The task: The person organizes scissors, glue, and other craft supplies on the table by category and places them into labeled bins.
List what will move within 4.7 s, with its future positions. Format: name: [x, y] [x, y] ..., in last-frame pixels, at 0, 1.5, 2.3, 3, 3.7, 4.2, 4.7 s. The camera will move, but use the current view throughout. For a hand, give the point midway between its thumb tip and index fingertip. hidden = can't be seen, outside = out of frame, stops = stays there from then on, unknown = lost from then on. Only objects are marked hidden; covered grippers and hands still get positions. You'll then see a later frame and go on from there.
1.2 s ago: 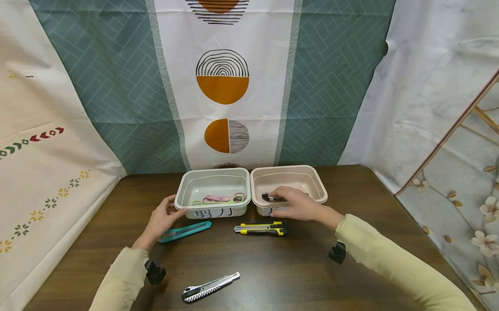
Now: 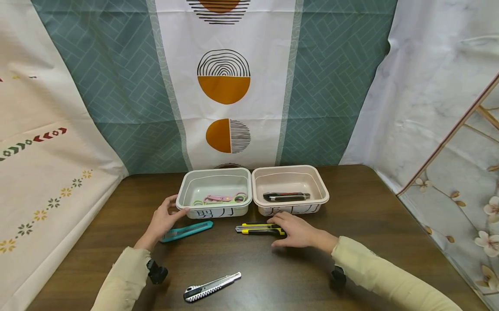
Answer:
yellow and black utility knife: [262, 229] [264, 232] [265, 229] [267, 223] [270, 208] [277, 200] [283, 188]
right hand: [267, 234] [276, 233] [277, 228] [278, 221] [282, 207] [288, 200] [294, 188]

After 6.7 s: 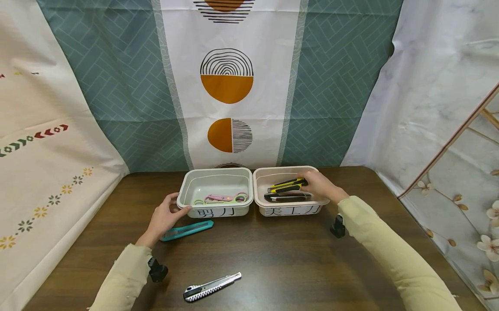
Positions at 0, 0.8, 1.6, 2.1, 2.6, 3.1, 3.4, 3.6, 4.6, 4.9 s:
silver and black utility knife: [212, 287] [212, 287] [212, 287] [212, 287] [212, 287] [212, 287] [213, 286] [213, 286] [218, 284] [223, 279]
right hand: [296, 185] [296, 185] [274, 198] [247, 225] [219, 261] [218, 279] [218, 284] [217, 286] [226, 283] [231, 277]

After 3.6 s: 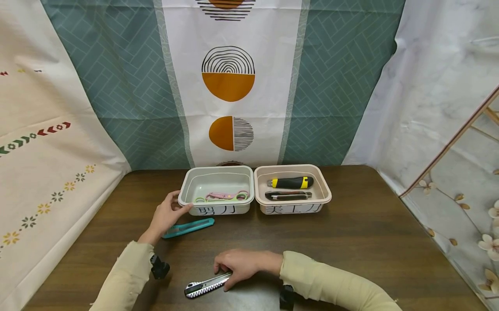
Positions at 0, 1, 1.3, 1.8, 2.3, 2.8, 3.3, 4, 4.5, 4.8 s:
silver and black utility knife: [214, 283] [219, 281] [224, 276] [229, 269] [245, 246] [261, 220] [274, 206] [285, 189] stops
right hand: [218, 283] [226, 280] [232, 274] [237, 268] [251, 246] [267, 221] [279, 207] [291, 191] stops

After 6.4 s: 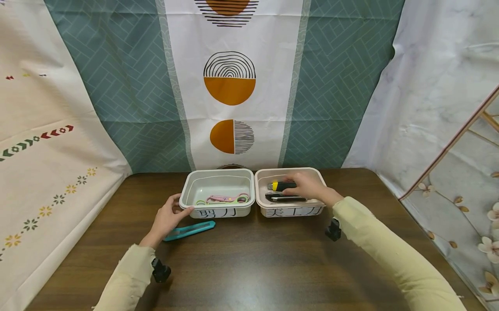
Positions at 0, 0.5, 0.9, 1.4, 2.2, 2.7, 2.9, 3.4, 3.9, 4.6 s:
teal utility knife: [189, 231] [189, 231] [189, 231] [189, 231] [189, 231] [189, 231] [189, 231] [189, 234] [190, 240] [198, 240]
right hand: [279, 189] [262, 195] [247, 208] [225, 224] [197, 237] [195, 234] [193, 234] [198, 234] [202, 237] [212, 237]

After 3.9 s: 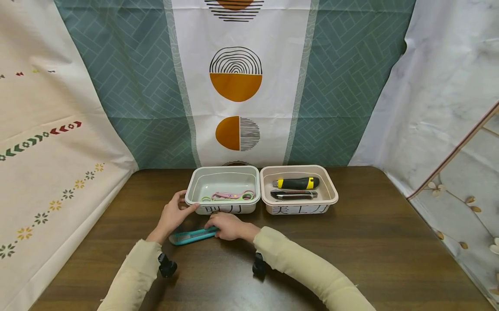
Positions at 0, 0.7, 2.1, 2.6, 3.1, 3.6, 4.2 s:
teal utility knife: [196, 236] [204, 237] [246, 225] [263, 213] [276, 194] [293, 183] [296, 183]
right hand: [208, 233] [218, 234] [260, 222] [277, 210] [291, 193] [306, 183] [310, 182]

